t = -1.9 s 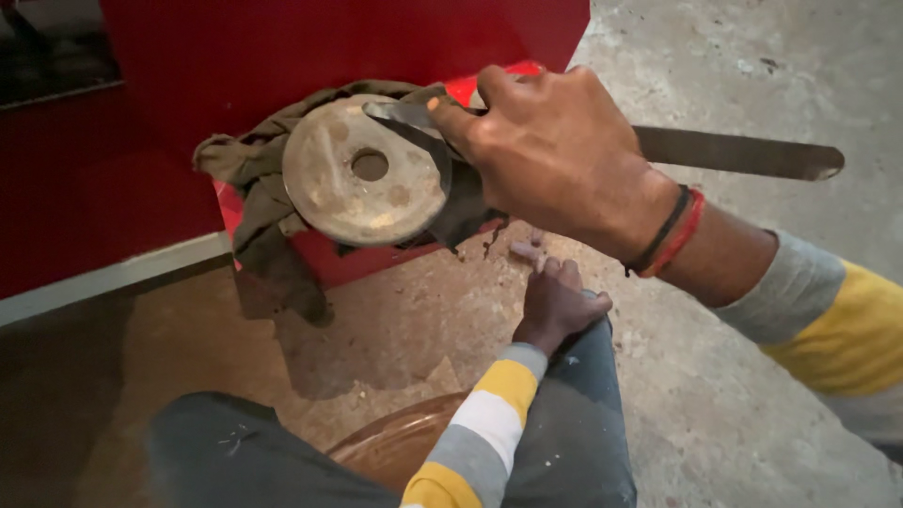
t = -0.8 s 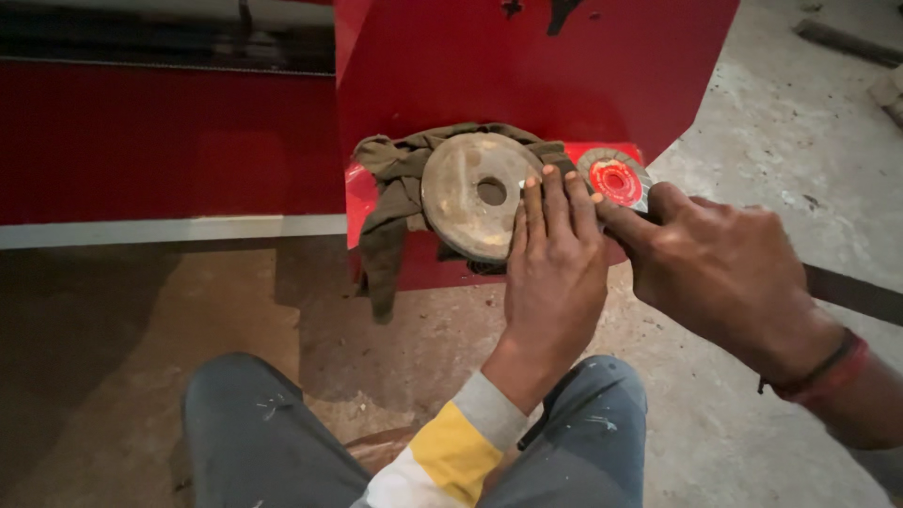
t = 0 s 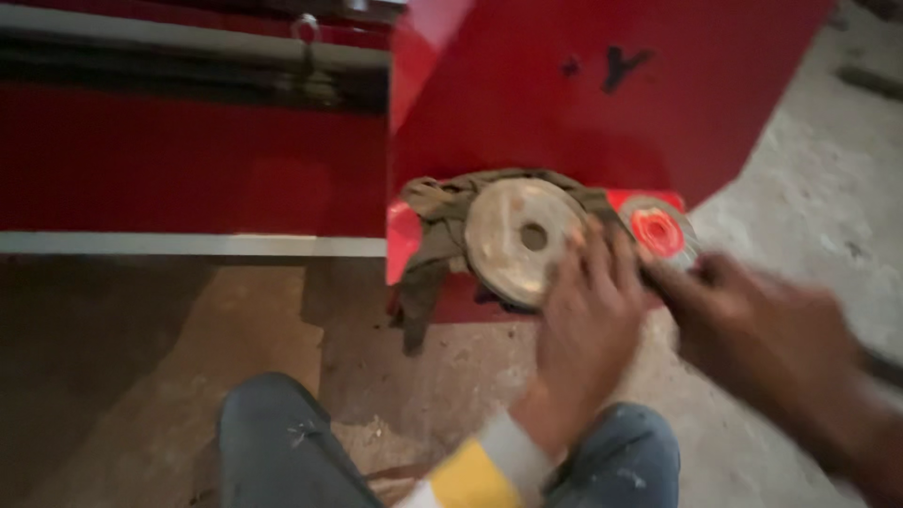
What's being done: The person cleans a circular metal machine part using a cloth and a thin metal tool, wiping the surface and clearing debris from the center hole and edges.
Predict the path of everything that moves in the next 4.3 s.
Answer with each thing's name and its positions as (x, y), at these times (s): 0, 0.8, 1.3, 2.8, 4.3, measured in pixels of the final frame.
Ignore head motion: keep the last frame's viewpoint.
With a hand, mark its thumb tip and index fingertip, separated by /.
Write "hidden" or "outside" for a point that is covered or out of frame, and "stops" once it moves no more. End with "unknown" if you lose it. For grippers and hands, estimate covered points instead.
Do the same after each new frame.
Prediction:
long flat dark metal tool (chisel): (776, 325) (778, 343) (769, 332) (786, 302) (802, 307)
left hand: (629, 287)/(614, 229) (618, 308)/(608, 265) (616, 297)/(607, 251) (594, 257)/(594, 209) (601, 254)/(598, 208)
right hand: (685, 303)/(646, 261) (693, 336)/(647, 284) (685, 315)/(632, 267) (648, 287)/(613, 227) (642, 293)/(625, 218)

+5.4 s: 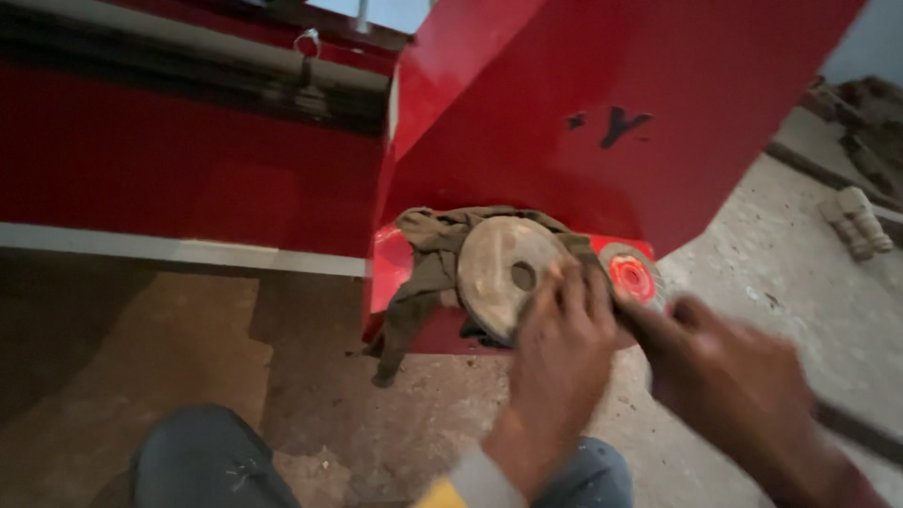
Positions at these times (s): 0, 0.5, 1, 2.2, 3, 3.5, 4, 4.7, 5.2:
long flat dark metal tool (chisel): (755, 381) (754, 380) (742, 358) (684, 329) (678, 321) (688, 335) (697, 359) (668, 300) (672, 323)
left hand: (603, 315)/(587, 262) (614, 322)/(587, 271) (580, 290)/(582, 235) (597, 335)/(588, 273) (607, 318)/(574, 272) (611, 321)/(581, 282) (602, 336)/(588, 289) (584, 289)/(586, 264) (600, 309)/(595, 277)
right hand: (652, 344)/(621, 302) (657, 342)/(618, 303) (621, 303)/(609, 267) (653, 335)/(625, 287) (647, 322)/(634, 296) (655, 338)/(641, 307) (649, 347)/(629, 309) (624, 295)/(623, 270) (627, 308)/(607, 274)

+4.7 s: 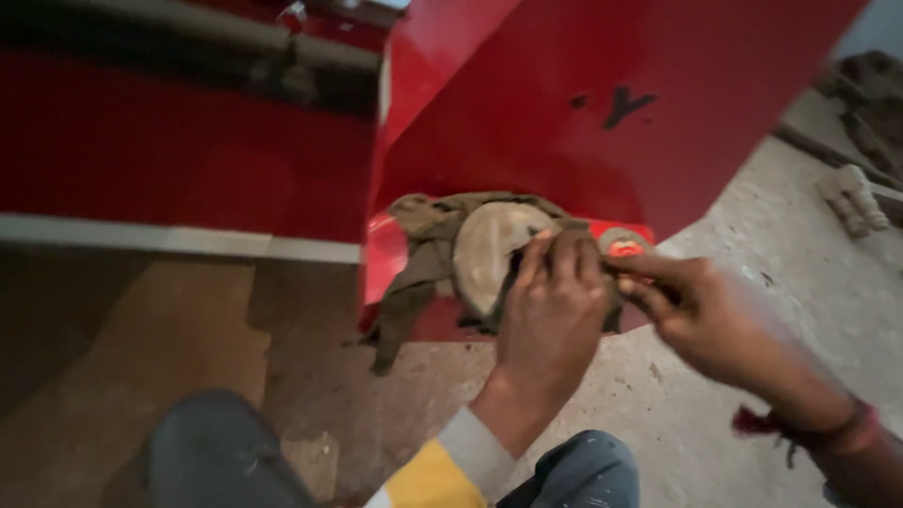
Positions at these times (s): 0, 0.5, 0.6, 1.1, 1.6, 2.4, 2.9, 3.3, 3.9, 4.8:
long flat dark metal tool (chisel): (670, 294) (674, 317) (694, 352) (709, 378) (710, 363) (670, 331) (671, 337) (650, 297) (673, 350) (643, 291)
left hand: (585, 285)/(586, 259) (601, 304)/(595, 272) (620, 330)/(609, 292) (653, 348)/(627, 310) (641, 330)/(625, 297) (610, 304)/(604, 274) (609, 326)/(607, 294) (600, 279)/(588, 251) (611, 323)/(596, 300) (590, 285)/(581, 256)
right hand: (625, 289)/(624, 263) (629, 303)/(608, 268) (637, 337)/(614, 297) (645, 350)/(624, 312) (663, 346)/(631, 298) (635, 321)/(612, 279) (631, 327)/(609, 284) (622, 291)/(601, 247) (625, 332)/(600, 289) (620, 292)/(595, 260)

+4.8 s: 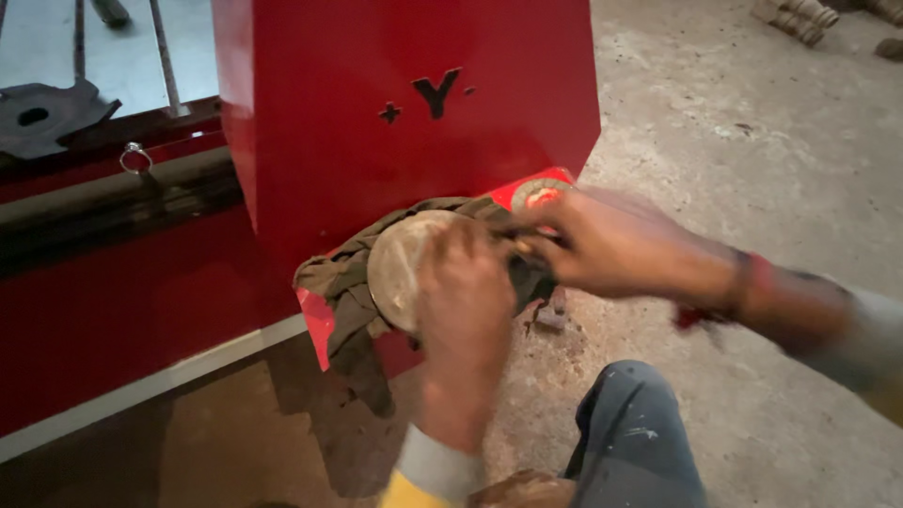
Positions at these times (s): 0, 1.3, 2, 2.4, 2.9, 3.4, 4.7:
long flat dark metal tool (chisel): (557, 237) (574, 249) (553, 237) (686, 339) (688, 445) (657, 445) (653, 444)
left hand: (505, 256)/(486, 233) (498, 278)/(490, 251) (511, 251)/(491, 227) (549, 291)/(538, 265) (648, 386)/(633, 338) (616, 387)/(592, 333) (578, 363)/(600, 357)
right hand: (533, 250)/(504, 228) (538, 265)/(523, 238) (534, 253)/(502, 230) (647, 294)/(610, 286) (685, 392)/(637, 398) (658, 397)/(615, 392) (650, 408)/(611, 417)

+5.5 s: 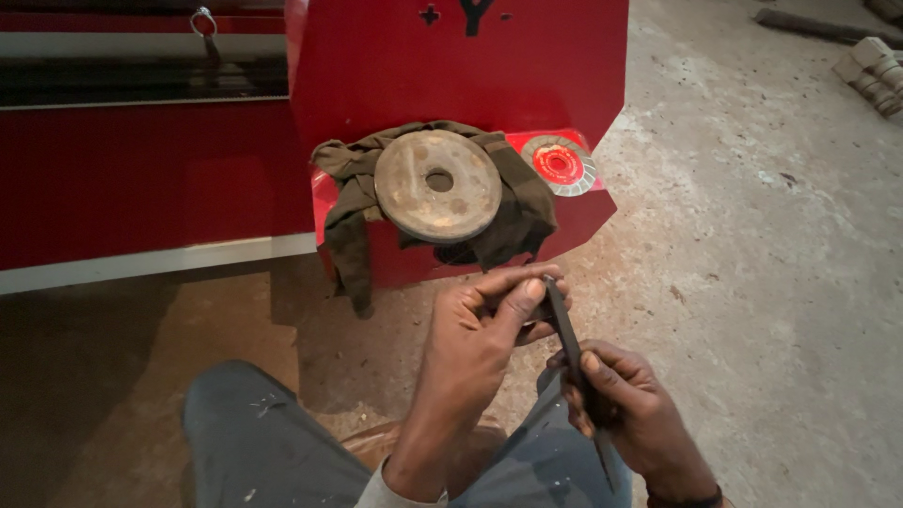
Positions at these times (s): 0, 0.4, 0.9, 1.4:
long flat dark metal tool (chisel): (580, 374) (582, 383) (579, 391) (565, 391)
left hand: (536, 284)/(554, 272) (555, 296)/(565, 277) (561, 299)/(567, 288) (541, 304)/(543, 291)
right hand: (591, 354)/(558, 362) (592, 357)/(554, 371) (598, 358)/(548, 375) (587, 355)/(533, 388)

